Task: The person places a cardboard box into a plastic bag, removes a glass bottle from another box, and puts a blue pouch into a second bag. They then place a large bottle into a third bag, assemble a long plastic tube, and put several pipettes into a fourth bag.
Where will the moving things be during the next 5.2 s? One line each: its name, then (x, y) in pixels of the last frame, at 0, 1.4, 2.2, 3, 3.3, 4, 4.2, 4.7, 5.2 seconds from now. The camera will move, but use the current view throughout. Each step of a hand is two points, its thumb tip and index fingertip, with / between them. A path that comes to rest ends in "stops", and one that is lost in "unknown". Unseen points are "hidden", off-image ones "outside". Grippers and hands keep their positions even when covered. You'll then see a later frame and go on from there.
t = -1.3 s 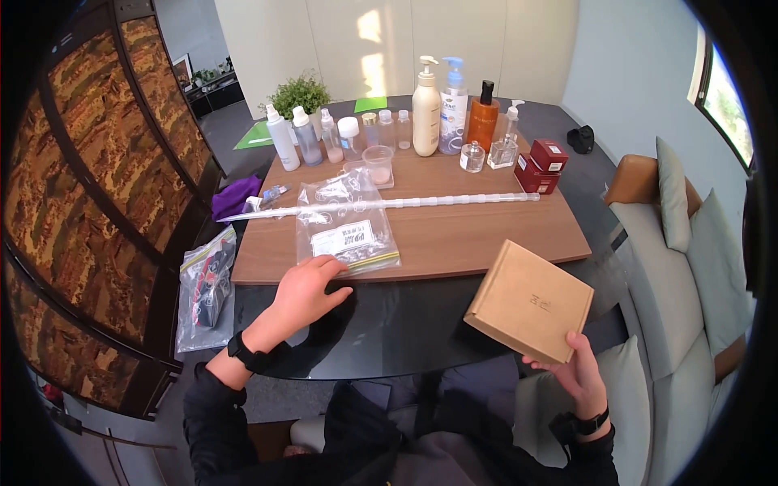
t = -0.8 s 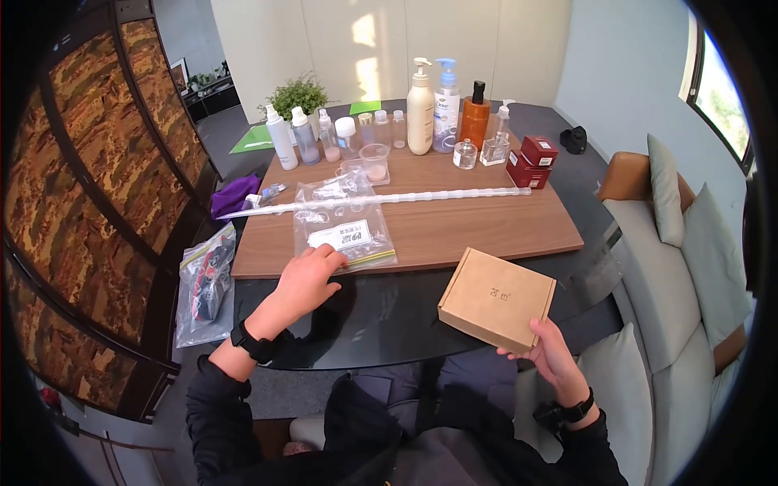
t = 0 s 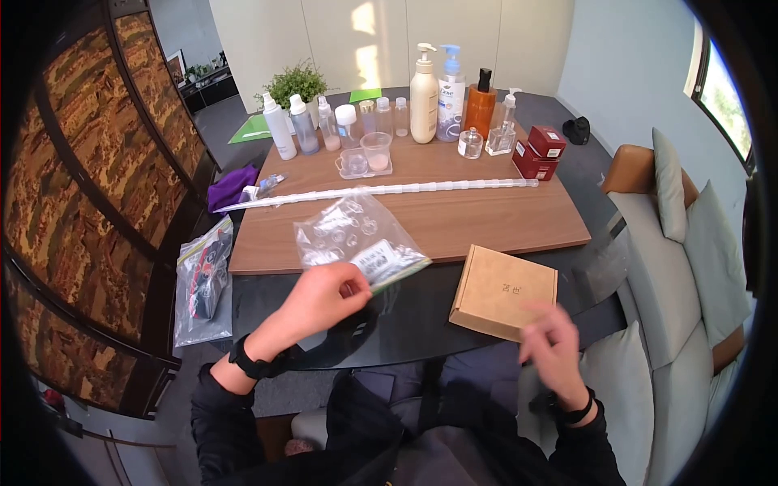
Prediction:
brown cardboard box: (504, 293) (504, 293) (504, 293) (491, 299) (489, 301) (498, 316) (497, 319) (480, 350) (478, 337)
printed zip bag with yellow-green seal: (359, 243) (362, 324) (342, 295) (363, 283) (360, 281) (354, 266) (345, 242) (397, 260) (398, 259)
left hand: (365, 296)/(362, 292) (399, 347)/(389, 347) (368, 301)/(356, 305) (425, 316)/(416, 310) (424, 316)/(414, 312) (385, 281)/(379, 279) (380, 256)/(373, 254) (415, 311)/(422, 301) (420, 311)/(434, 287)
right hand: (525, 331)/(520, 309) (413, 349)/(417, 357) (561, 289)/(565, 272) (519, 365)/(532, 327) (549, 337)/(531, 340) (538, 343)/(514, 338) (539, 340)/(516, 334) (529, 353)/(503, 338) (527, 344)/(500, 338)

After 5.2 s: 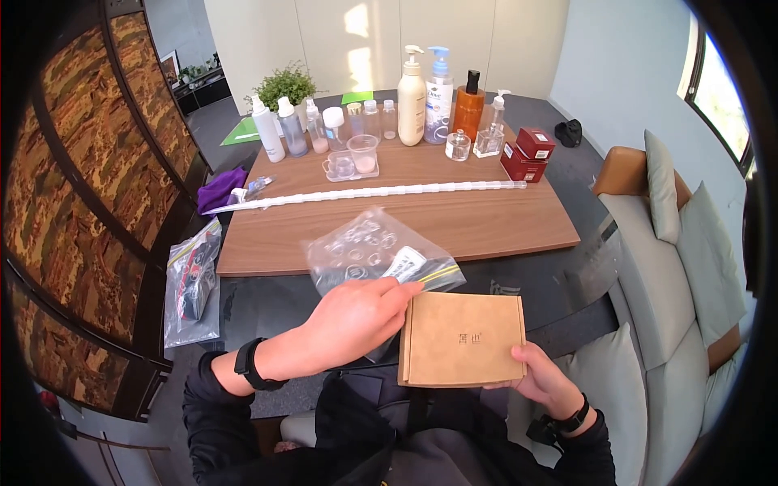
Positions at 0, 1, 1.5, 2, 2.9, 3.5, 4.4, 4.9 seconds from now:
brown cardboard box: (462, 339) (469, 316) (474, 303) (460, 328) (472, 293) (470, 268) (447, 275) (465, 260)
printed zip bag with yellow-green seal: (379, 261) (363, 239) (380, 237) (344, 261) (361, 234) (388, 168) (365, 183) (405, 203)
left hand: (401, 313)/(415, 289) (421, 322)/(437, 310) (408, 315)/(418, 309) (434, 313)/(444, 308) (428, 322)/(446, 314) (400, 252)/(372, 214) (398, 251)/(401, 246) (436, 282)/(427, 275)
right hand: (512, 347)/(486, 341) (487, 359)/(493, 319) (500, 343)/(492, 321) (471, 368)/(476, 325) (487, 342)/(490, 307) (487, 324)/(481, 291) (458, 327)/(470, 287) (477, 314)/(475, 286)

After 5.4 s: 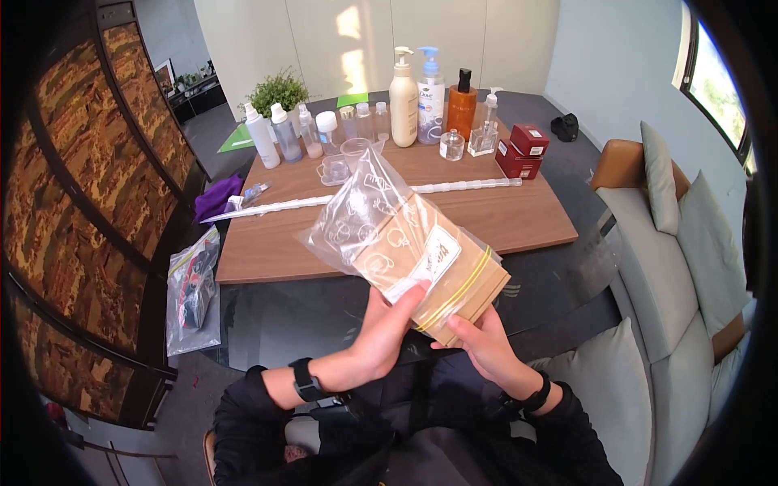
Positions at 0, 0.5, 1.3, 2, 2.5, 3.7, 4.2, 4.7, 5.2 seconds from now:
brown cardboard box: (432, 270) (425, 267) (426, 269) (420, 255) (430, 243) (419, 272) (409, 281) (426, 291) (442, 300)
printed zip bag with yellow-green seal: (401, 237) (405, 243) (417, 252) (421, 258) (430, 255) (422, 254) (412, 273) (426, 282) (445, 289)
left hand: (419, 281)/(413, 265) (412, 279)/(416, 269) (422, 280)/(388, 253) (404, 315)/(377, 252) (391, 310)/(381, 265) (359, 238)/(357, 228) (380, 272)/(378, 240) (435, 267)/(430, 256) (447, 270)/(446, 265)
right hand: (451, 316)/(451, 286) (446, 325)/(434, 322) (454, 324)/(472, 262) (451, 307)/(473, 299) (460, 293)/(477, 292) (472, 256)/(458, 213) (450, 251)/(449, 244) (478, 267)/(482, 258) (476, 273)/(477, 263)

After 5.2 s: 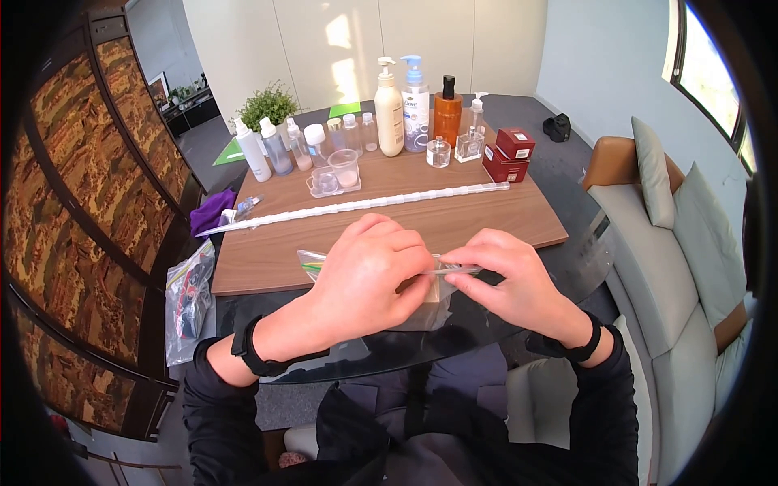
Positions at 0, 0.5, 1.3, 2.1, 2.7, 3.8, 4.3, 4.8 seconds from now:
brown cardboard box: (421, 306) (410, 300) (400, 306) (406, 306) (417, 294) (420, 299) (423, 299) (426, 297)
printed zip bag with yellow-green seal: (423, 295) (412, 291) (400, 297) (401, 296) (413, 289) (424, 290) stops
left hand: (425, 277)/(422, 272) (396, 280)/(394, 277) (379, 287)/(373, 282) (360, 292)/(350, 290) (370, 292)/(361, 287) (409, 272)/(404, 268) (411, 276)/(404, 267) (415, 277)/(406, 269)
right hand: (454, 279)/(455, 269) (447, 279)/(446, 271) (426, 272)/(425, 268) (410, 276)/(409, 269) (439, 272)/(439, 263) (462, 272)/(464, 263) (474, 269)/(476, 264) (488, 276)/(483, 270)

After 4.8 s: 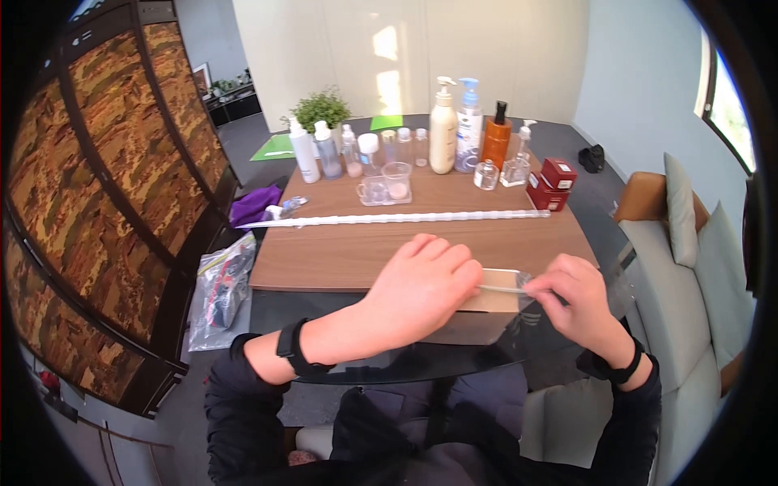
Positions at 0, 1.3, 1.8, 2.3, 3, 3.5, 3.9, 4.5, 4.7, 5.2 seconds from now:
brown cardboard box: (480, 310) (234, 253) (262, 254) (289, 253) (284, 237) (303, 247) (281, 278) (233, 252) (270, 258) (275, 256)
printed zip bag with yellow-green seal: (484, 303) (224, 248) (267, 249) (298, 247) (290, 228) (306, 238) (283, 272) (232, 244) (271, 252) (278, 251)
left hand: (473, 290)/(467, 282) (263, 275)/(239, 247) (267, 286)/(270, 258) (296, 300)/(297, 257) (332, 287)/(310, 235) (323, 273)/(306, 226) (297, 282)/(277, 235) (230, 249)/(226, 236) (283, 259)/(264, 227) (219, 224)/(217, 219)
right hand: (535, 295)/(532, 289) (541, 300)/(535, 275) (545, 313)/(539, 287) (527, 331)/(521, 308) (511, 344)/(512, 306) stops

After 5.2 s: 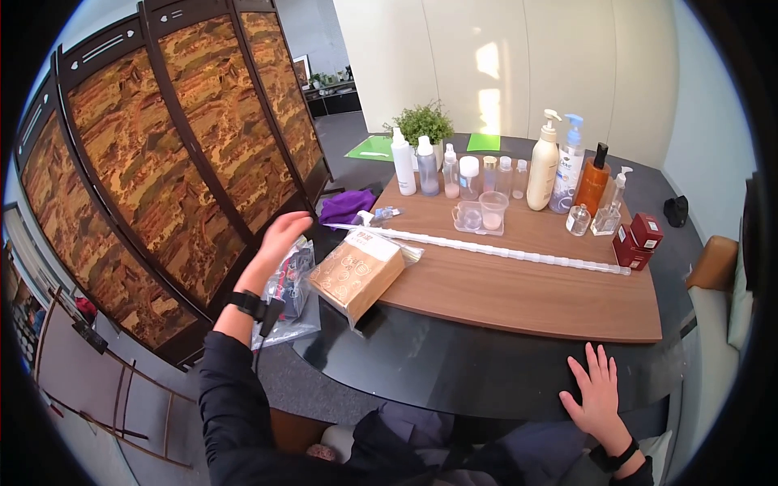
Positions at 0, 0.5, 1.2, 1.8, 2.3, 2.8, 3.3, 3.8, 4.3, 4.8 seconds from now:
zip bag containing blue pouch: (289, 289) (289, 291) (291, 277) (256, 282) (518, 347) (490, 322) (513, 327) stops
plain clear zip bag: hidden hidden (280, 268) (246, 267) (469, 309) (471, 304) (454, 287) (409, 240) (468, 247) (564, 356)
left hand: (308, 222)/(307, 216) (266, 272)/(259, 266) (263, 235)/(266, 237) (195, 242)/(199, 232) (424, 252)/(438, 245) (446, 244)/(451, 246) (427, 215)/(430, 223) (346, 172)/(358, 182) (342, 183)/(365, 187) (533, 300)/(547, 305)

